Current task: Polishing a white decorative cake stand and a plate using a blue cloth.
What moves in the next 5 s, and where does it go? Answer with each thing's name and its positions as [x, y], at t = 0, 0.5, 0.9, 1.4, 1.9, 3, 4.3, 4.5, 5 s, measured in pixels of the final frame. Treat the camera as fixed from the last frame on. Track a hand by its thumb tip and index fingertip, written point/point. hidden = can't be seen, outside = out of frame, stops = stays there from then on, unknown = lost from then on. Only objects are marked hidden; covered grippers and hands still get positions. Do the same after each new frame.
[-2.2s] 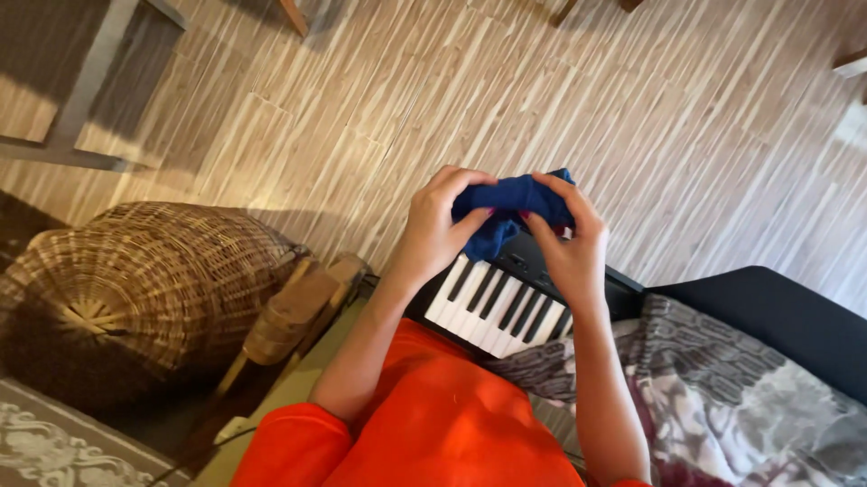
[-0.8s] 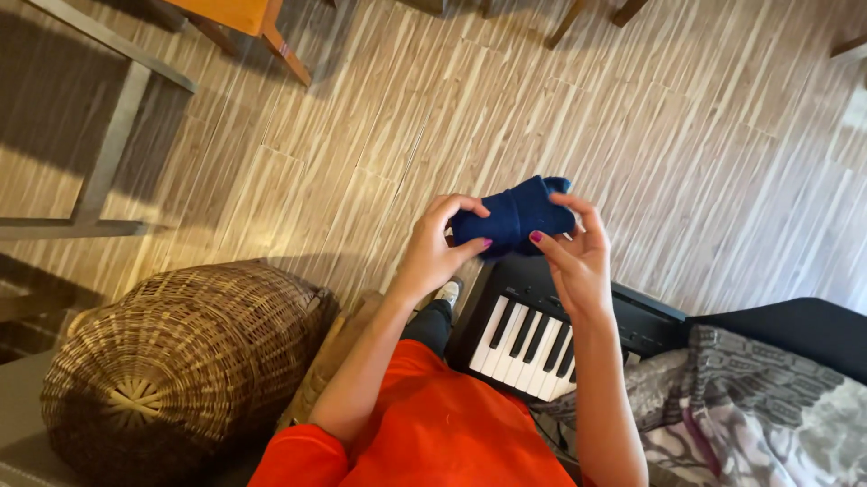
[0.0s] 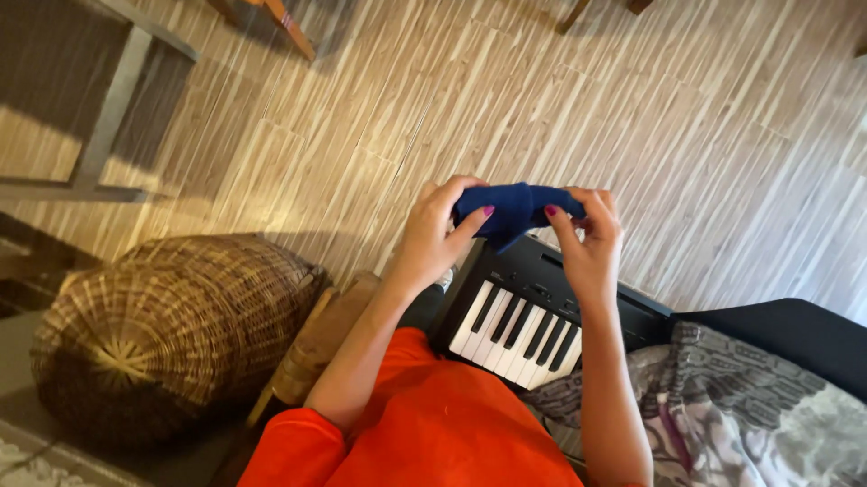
blue cloth: [515, 211] [475, 182] [416, 72] [411, 51] [411, 51] outside outside outside outside
left hand: [489, 212]/[485, 190] [439, 142]/[435, 128] [404, 107]/[373, 15] [389, 60]/[396, 28] [388, 31]/[390, 34] outside outside outside outside
right hand: [551, 209]/[558, 197] [530, 157]/[532, 168] [434, 78]/[476, 38] [422, 75]/[436, 36] [441, 42]/[447, 44] outside outside outside outside

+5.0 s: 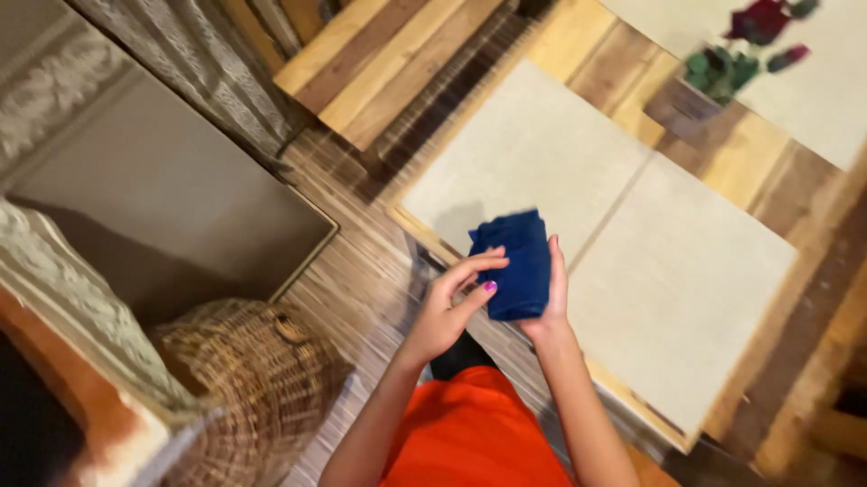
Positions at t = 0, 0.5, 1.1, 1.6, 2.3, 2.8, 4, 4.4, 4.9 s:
blue cloth: [515, 265] [460, 127] [482, 21] outside outside outside outside outside outside
left hand: [492, 287]/[504, 264] [452, 122]/[453, 98] outside outside outside outside outside outside outside
right hand: [557, 237]/[507, 234] [491, 109]/[453, 110] [518, 19]/[492, 22] outside outside outside outside outside outside

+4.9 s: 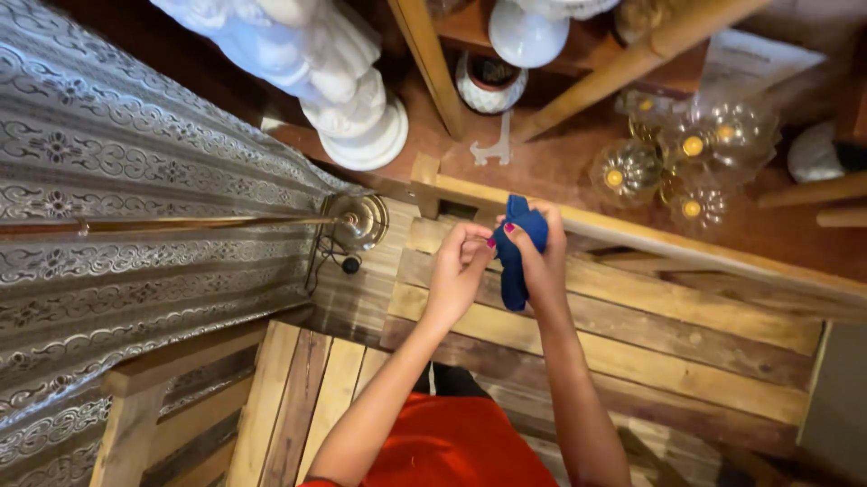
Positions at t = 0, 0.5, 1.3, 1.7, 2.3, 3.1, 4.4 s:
blue cloth: [518, 249] [510, 199] [549, 100] [555, 89] [550, 154] [567, 434] outside
white cake stand: [535, 19] [535, 19] [535, 19] [566, 16] [566, 51] [658, 287] outside
left hand: [489, 247]/[489, 236] [481, 192]/[483, 186] [535, 53]/[524, 54] [544, 33]/[540, 27] [541, 92]/[547, 79] [584, 379]/[597, 360] outside
right hand: [512, 227]/[521, 211] [507, 170]/[517, 165] [580, 46]/[562, 51] [583, 35]/[579, 34] [578, 104]/[572, 96] [616, 405]/[622, 391] outside

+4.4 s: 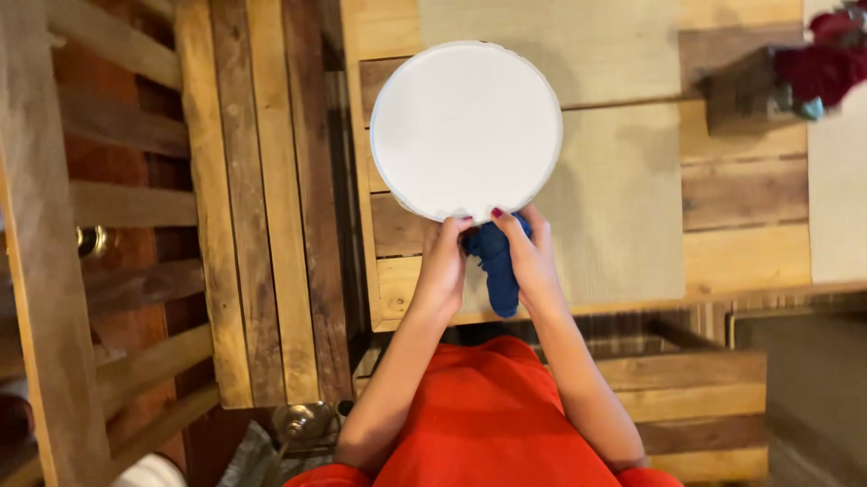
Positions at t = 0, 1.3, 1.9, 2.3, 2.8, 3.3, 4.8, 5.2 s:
blue cloth: [497, 262] [485, 195] [458, 140] [520, 125] [487, 160] [464, 120] [480, 111] [499, 198]
white cake stand: [466, 133] [454, 142] [470, 127] [492, 127] [491, 127] [494, 131] [513, 136] [517, 134]
left hand: [464, 220]/[470, 208] [454, 212]/[456, 183] [495, 209]/[416, 96] [512, 225]/[448, 97] [514, 216]/[430, 97] [519, 222]/[436, 104] [410, 141]/[421, 110] [401, 150]/[403, 104]
right hand: [499, 213]/[495, 207] [458, 210]/[522, 141] [456, 169]/[443, 112] [517, 127]/[516, 79] [490, 192]/[477, 138] [464, 140]/[463, 80] [472, 125]/[479, 72] [505, 214]/[485, 188]

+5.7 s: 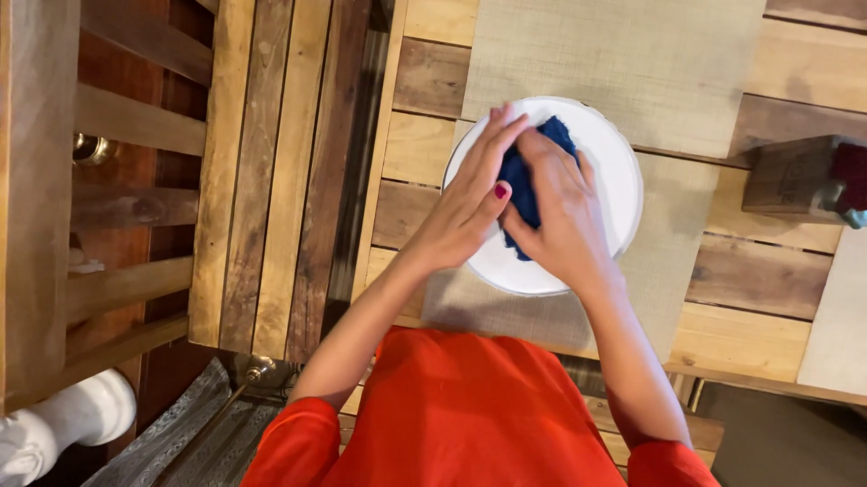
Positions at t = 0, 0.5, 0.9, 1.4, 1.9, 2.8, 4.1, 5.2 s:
blue cloth: [528, 184] [540, 246] [579, 174] [564, 283] [486, 199] [559, 209] [575, 237] [561, 284]
white cake stand: [543, 196] [540, 199] [547, 198] [540, 200] [541, 202] [559, 213] [571, 212] [580, 220]
left hand: [503, 184]/[524, 118] [531, 193]/[537, 139] [529, 202]/[540, 154] [527, 201]/[536, 141] [445, 191]/[449, 148] [470, 182]/[474, 150] [524, 208]/[562, 161] [521, 198]/[566, 158]
right hand: [505, 204]/[521, 135] [539, 290]/[506, 263] [576, 190]/[578, 131] [563, 294]/[546, 265] [472, 240]/[455, 187] [546, 224]/[547, 180] [566, 252]/[580, 212] [556, 311]/[554, 286]

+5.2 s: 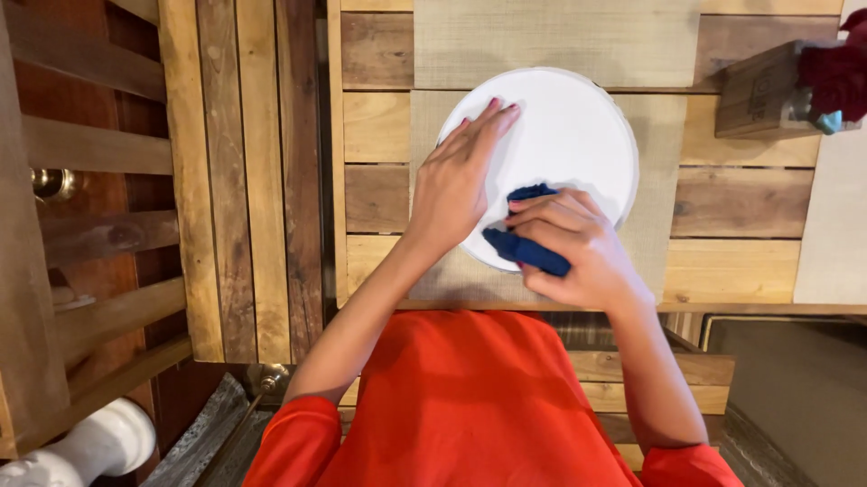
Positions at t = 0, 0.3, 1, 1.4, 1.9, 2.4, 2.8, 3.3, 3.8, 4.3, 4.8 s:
blue cloth: [527, 237] [543, 201] [483, 240] [445, 165] [515, 233] [465, 222] [519, 210] [490, 257] [479, 217] [514, 225] [473, 276]
white cake stand: [536, 169] [545, 173] [491, 192] [482, 191] [487, 199] [476, 205] [483, 215] stops
left hand: [475, 157]/[510, 106] [449, 159]/[443, 122] [405, 148]/[411, 134] [398, 155]/[402, 122] [410, 149]/[387, 96] [466, 192]/[446, 120] [474, 205]/[467, 135] [479, 208]/[461, 130] [468, 190]/[461, 131] stops
right hand: [527, 265]/[519, 240] [533, 208]/[540, 158] [474, 271]/[463, 244] [419, 188]/[426, 144] [509, 246]/[505, 220] [439, 247]/[447, 210] [510, 204]/[540, 172] [478, 279]/[477, 250] [466, 222]/[490, 173] [512, 234]/[525, 190] [458, 314]/[451, 286]

